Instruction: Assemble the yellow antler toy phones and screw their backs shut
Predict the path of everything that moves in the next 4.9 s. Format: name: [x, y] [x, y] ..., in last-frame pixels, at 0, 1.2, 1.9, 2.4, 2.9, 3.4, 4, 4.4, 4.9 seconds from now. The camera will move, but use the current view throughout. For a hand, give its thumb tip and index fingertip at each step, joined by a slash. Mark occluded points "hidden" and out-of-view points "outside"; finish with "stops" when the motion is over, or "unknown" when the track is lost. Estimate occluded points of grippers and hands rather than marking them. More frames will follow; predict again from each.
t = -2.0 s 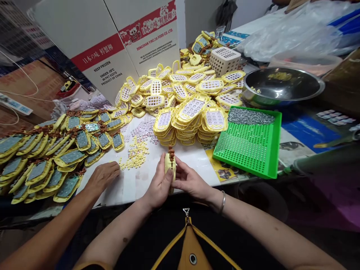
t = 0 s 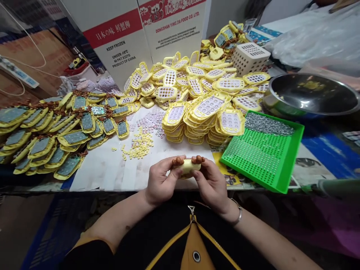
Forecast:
yellow antler toy phone: [188, 166] [183, 157] [176, 156] [184, 154] [204, 172] [208, 169] stops
grey electric screwdriver: [340, 188] [340, 188] [340, 188] [340, 188] outside outside [350, 141] hidden hidden
left hand: [183, 166]/[188, 158] [181, 166]/[180, 157] [170, 155]/[176, 148] [177, 145]/[182, 142] [207, 166]/[210, 161] [214, 163]/[212, 158] [215, 164]/[212, 160] [218, 168]/[214, 159] [218, 169]/[214, 161]
right hand: [193, 171]/[193, 160] [193, 159]/[193, 150] [177, 171]/[179, 153] [185, 168]/[181, 176] outside [270, 139]/[269, 128] [254, 141]/[259, 132] unknown

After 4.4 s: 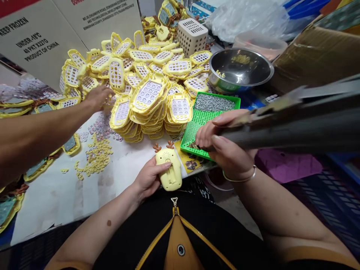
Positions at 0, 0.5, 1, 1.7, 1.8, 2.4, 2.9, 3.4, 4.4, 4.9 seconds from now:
grey electric screwdriver: hidden hidden hidden [280, 109] [271, 111] [290, 112] [266, 129] [246, 146] [256, 108] [244, 107]
left hand: [174, 164]/[173, 154] [174, 165]/[173, 156] [174, 167]/[174, 158] [173, 163]/[174, 155] [173, 162]/[174, 153] [175, 164]/[175, 157] [175, 166]/[175, 158] [174, 165]/[176, 157] [168, 158]/[164, 147] [168, 160]/[163, 149]

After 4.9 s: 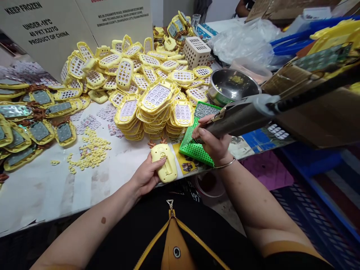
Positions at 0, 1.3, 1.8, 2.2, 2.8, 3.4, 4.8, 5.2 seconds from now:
grey electric screwdriver: [239, 119] [278, 168] [270, 174] [290, 139] [251, 131] [275, 187] [267, 167] [264, 178]
right hand: [198, 130]/[199, 123] [200, 183]/[199, 169] [182, 189]/[189, 182] [213, 149]/[215, 136] [193, 136]/[195, 127] [196, 190]/[192, 176] [174, 189]/[172, 180] [165, 199]/[167, 195]

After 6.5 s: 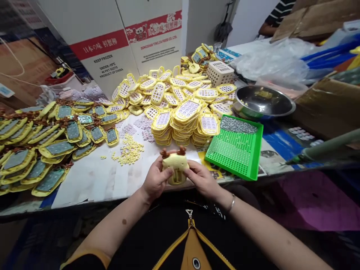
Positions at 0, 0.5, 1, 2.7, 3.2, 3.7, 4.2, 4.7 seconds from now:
yellow antler toy phone: [175, 167] [184, 160] [176, 167] [46, 111] stops
yellow antler back shell with circuit board: [112, 137] [112, 137] [112, 137] [110, 139] [143, 159] [147, 167] [142, 164] [138, 174]
yellow front shell with lilac keypad: [187, 110] [187, 110] [187, 110] [187, 110] [187, 110] [187, 110] [181, 112] [163, 161]
left hand: [175, 167]/[176, 154] [182, 166]/[179, 153] [178, 174]/[176, 164] [113, 143]/[103, 136] [144, 175]/[123, 156] [134, 158]/[153, 156] [128, 156]/[146, 152] [117, 165]/[147, 157]
right hand: [180, 170]/[173, 167] [184, 165]/[180, 157] [174, 181]/[173, 174] unknown

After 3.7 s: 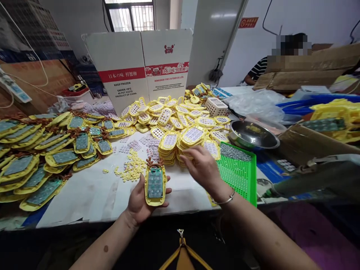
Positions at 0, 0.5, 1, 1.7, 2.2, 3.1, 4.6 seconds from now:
yellow antler back shell with circuit board: [155, 184] [151, 180] [147, 190] [158, 188] [163, 188] [171, 191] [176, 188]
yellow front shell with lilac keypad: [192, 136] [190, 136] [173, 180] [175, 184] [177, 184] [186, 187] [178, 192]
left hand: [145, 174]/[162, 174] [139, 171]/[156, 169] [131, 179]/[157, 175] [146, 177]/[163, 173] [154, 178]/[168, 172] [164, 178]/[174, 176] [179, 183]/[173, 177]
right hand: [179, 157]/[180, 157] [189, 147]/[187, 147] [184, 201]/[175, 200] [185, 181]/[173, 174] [186, 182]/[167, 181] [195, 194]/[178, 181] [179, 192]/[177, 197]

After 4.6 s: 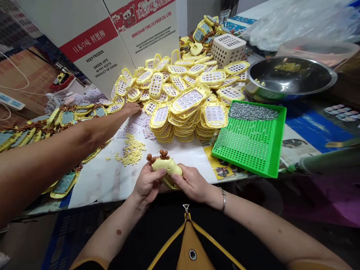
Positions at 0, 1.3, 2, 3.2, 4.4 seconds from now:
grey electric screwdriver: [331, 161] [331, 161] [331, 161] [331, 161] outside
yellow antler back shell with circuit board: [168, 171] [175, 165] [171, 159] [151, 163] [195, 165]
yellow front shell with lilac keypad: [169, 175] [175, 167] [172, 161] [152, 165] [195, 167]
left hand: [167, 168]/[164, 159] [174, 170]/[176, 160] [164, 166]/[164, 156] [141, 156]/[156, 150] [198, 160]/[199, 154]
right hand: [170, 175]/[172, 178] [178, 170]/[178, 163] [179, 158]/[179, 152] [154, 174]/[161, 162] outside/[343, 134]

